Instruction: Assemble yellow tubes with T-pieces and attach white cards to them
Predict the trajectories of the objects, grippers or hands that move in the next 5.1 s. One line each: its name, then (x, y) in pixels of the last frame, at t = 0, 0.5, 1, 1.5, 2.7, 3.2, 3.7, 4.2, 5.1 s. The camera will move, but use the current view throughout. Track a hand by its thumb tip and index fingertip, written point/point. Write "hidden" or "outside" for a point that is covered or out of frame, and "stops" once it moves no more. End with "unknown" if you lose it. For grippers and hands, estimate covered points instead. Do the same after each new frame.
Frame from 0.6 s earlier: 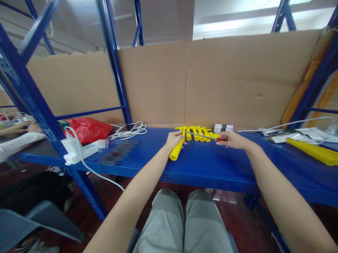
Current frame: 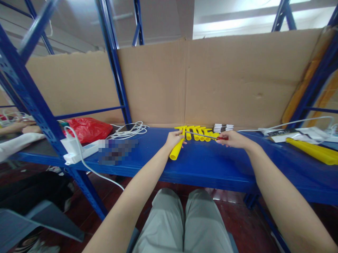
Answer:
red-handled screwdriver: (209, 137) (209, 136) (209, 136) (209, 138) (208, 137) (209, 138) (209, 139) (211, 142) (217, 145)
right hand: (214, 142)/(220, 143) (213, 143)/(220, 142) (213, 142)/(220, 140) (212, 144)/(219, 145) (212, 143)/(217, 140) (214, 143)/(217, 142) (214, 143)/(218, 143) (220, 145)/(220, 145) (222, 146)/(225, 147)

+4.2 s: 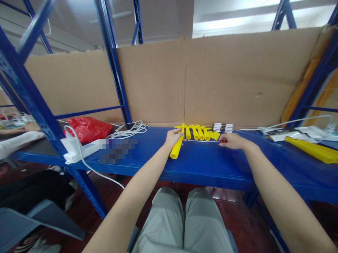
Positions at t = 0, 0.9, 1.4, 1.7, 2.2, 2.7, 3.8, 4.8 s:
yellow T-shaped scraper: (178, 145) (181, 146) (185, 146) (185, 146) (185, 146) (185, 147) (187, 138) (188, 134)
red-handled screwdriver: (211, 141) (216, 144) stops
left hand: (184, 133)/(182, 127) (188, 138)/(188, 130) (191, 141)/(191, 133) (189, 139)/(188, 132) (188, 138)/(183, 145) (190, 143)/(184, 148) (190, 137)/(190, 138) (186, 130)/(187, 135)
right hand: (220, 144)/(219, 144) (221, 145)/(224, 146) (221, 145)/(224, 146) (221, 145)/(224, 146) (222, 145)/(222, 145) (221, 145)/(221, 145) (189, 152)/(184, 144) (196, 145)/(193, 133)

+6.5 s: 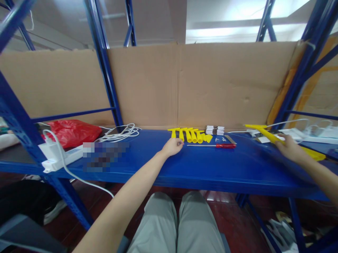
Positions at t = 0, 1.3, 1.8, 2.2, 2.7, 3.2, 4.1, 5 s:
yellow T-shaped scraper: (270, 136) (254, 137) (254, 138) (254, 139) (231, 132) (193, 136) (192, 140) (192, 141)
black-and-white card sleeve: hidden hidden hidden (217, 126) (198, 111) (189, 125) (195, 125) (190, 123)
right hand: (274, 139)/(274, 135) (258, 141)/(258, 138) (258, 141)/(258, 138) (258, 142)/(258, 139) (236, 136)/(235, 131) (193, 135)/(194, 134) (202, 125)/(206, 127) (197, 128)/(198, 124)

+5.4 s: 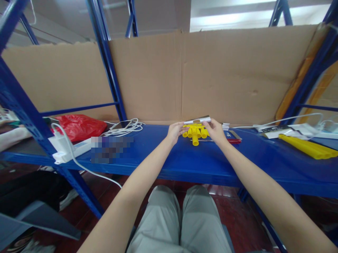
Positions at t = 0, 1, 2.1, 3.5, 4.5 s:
yellow T-shaped scraper: (195, 136) (194, 136) (184, 117) (175, 122) hidden
black-and-white card sleeve: (196, 120) (200, 121) (206, 116) (187, 126) (186, 128)
left hand: (185, 124)/(185, 123) (197, 139)/(192, 129) (184, 125)/(185, 120) (177, 120)/(177, 122) unknown
right hand: (203, 120)/(202, 122) (209, 115)/(208, 122) (214, 114)/(212, 118) (196, 127)/(194, 128) (194, 129)/(194, 130)

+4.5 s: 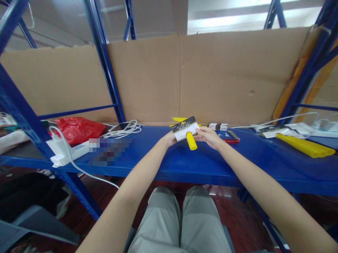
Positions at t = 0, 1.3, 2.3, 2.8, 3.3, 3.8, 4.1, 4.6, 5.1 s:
yellow T-shaped scraper: hidden (193, 139) (198, 143) (202, 142) (203, 144) stops
black-and-white card sleeve: (185, 129) (187, 126) (189, 125) (191, 125) (191, 128) (190, 131) stops
right hand: (192, 129)/(192, 130) (194, 126)/(193, 128) (196, 124)/(196, 126) (200, 125)/(198, 126) (199, 127)/(200, 126) (198, 129)/(199, 127) (193, 134)/(196, 132) (193, 141)/(190, 136) (195, 140)/(189, 138)

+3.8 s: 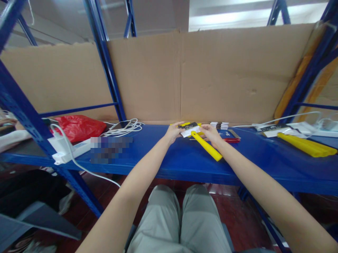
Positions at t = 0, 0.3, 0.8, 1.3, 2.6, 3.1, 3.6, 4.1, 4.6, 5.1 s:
yellow T-shaped scraper: (204, 143) (204, 144) (204, 144) (204, 144) (277, 139) (271, 139) (276, 141) stops
black-and-white card sleeve: (190, 129) (189, 130) (188, 131) (189, 129) (265, 124) (262, 130) stops
left hand: (185, 131)/(185, 121) (184, 131)/(186, 124) (184, 131)/(186, 125) (184, 129)/(185, 125) (183, 130)/(183, 125) (183, 131)/(182, 126) (182, 132)/(184, 128) (176, 134)/(179, 130) (176, 135)/(178, 133) (173, 131)/(169, 128)
right hand: (198, 128)/(199, 126) (193, 133)/(197, 130) (194, 140)/(190, 135) (195, 139)/(189, 137) (264, 135)/(260, 134) (263, 137)/(258, 137) (247, 128)/(243, 125) (224, 127)/(220, 127) stops

